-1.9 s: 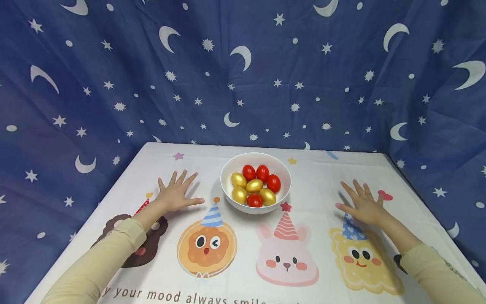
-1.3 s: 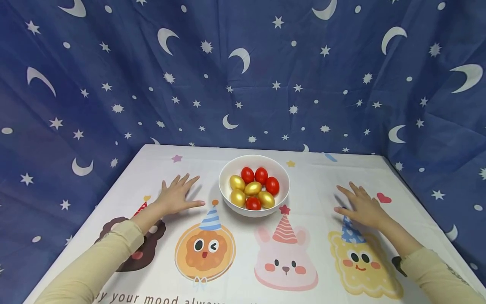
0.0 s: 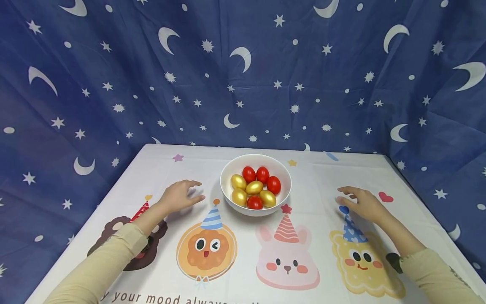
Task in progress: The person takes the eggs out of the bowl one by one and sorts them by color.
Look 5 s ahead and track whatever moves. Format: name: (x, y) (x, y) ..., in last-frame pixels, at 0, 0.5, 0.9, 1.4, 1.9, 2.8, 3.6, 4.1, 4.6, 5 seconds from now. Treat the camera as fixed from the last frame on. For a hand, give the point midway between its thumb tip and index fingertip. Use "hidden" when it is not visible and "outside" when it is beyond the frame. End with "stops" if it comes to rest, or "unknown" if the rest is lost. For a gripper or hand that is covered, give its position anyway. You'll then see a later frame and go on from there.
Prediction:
left hand: (202, 191) (202, 186) (206, 178) (217, 170) (224, 167) (225, 171) stops
right hand: (336, 195) (332, 189) (324, 189) (309, 190) (291, 188) (274, 178) (269, 176) (267, 181) (266, 185) (266, 185)

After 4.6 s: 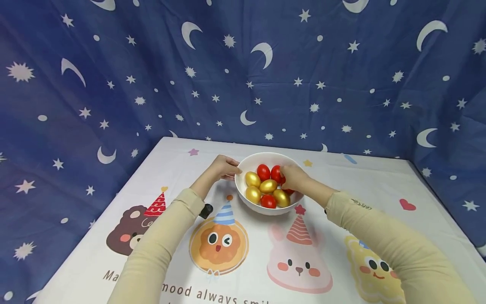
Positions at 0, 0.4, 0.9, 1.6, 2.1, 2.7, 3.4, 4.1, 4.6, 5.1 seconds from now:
red egg: (288, 187) (287, 188) (287, 184) (285, 178) (288, 177) (291, 176) (306, 174) (321, 176) (318, 179) (316, 184)
right hand: (281, 184) (282, 185) (282, 185) (279, 181) (283, 178) (285, 174) (301, 171) (316, 172) (312, 176) (311, 180)

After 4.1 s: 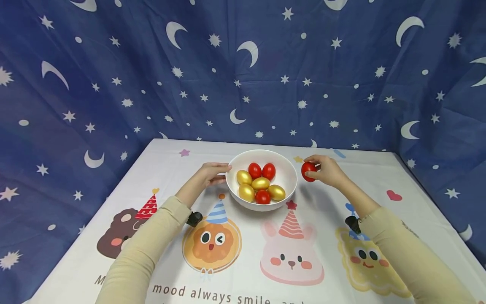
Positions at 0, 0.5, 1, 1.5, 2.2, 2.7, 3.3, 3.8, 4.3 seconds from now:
right hand: (305, 167) (302, 172) (300, 176) (298, 176) (298, 173) (300, 171) (296, 162) (288, 157) (273, 158)

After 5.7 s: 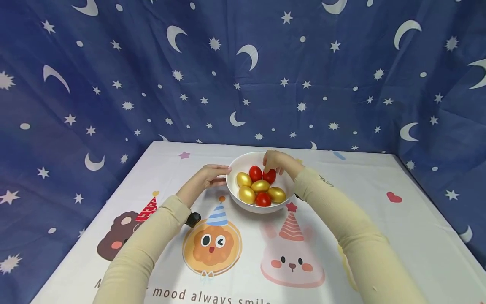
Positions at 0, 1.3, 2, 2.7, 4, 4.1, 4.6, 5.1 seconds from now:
red egg: (270, 176) (272, 180) (271, 170) (274, 171) (285, 177) (286, 177) (293, 179) (304, 181)
right hand: (264, 170) (267, 179) (268, 168) (270, 167) (280, 174) (282, 174) (290, 175) (300, 177)

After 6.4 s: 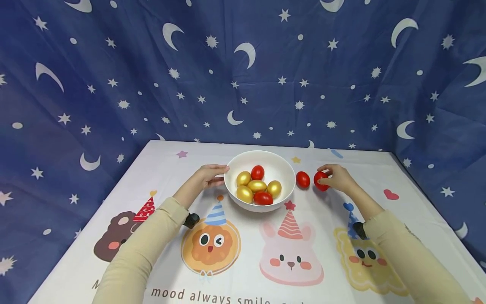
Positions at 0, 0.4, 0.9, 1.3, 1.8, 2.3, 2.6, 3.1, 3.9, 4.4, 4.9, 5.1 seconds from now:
right hand: (317, 177) (316, 174) (315, 176) (313, 175) (313, 173) (315, 170) (315, 169) (308, 165) (289, 161) (276, 159) (263, 156) (261, 157)

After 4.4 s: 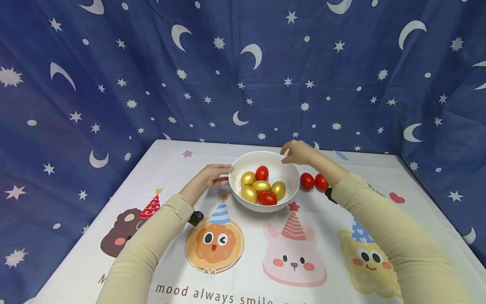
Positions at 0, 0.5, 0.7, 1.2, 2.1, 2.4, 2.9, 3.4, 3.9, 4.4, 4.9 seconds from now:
red egg: (262, 173) (262, 173) (262, 173) (262, 173) (262, 173) (262, 173) (262, 174) (264, 174) (267, 171) (268, 170) (271, 167)
right hand: (280, 159) (268, 157) (266, 157) (264, 161) (257, 166) (257, 168) (259, 174) (260, 171) (262, 167) (261, 167) (265, 164)

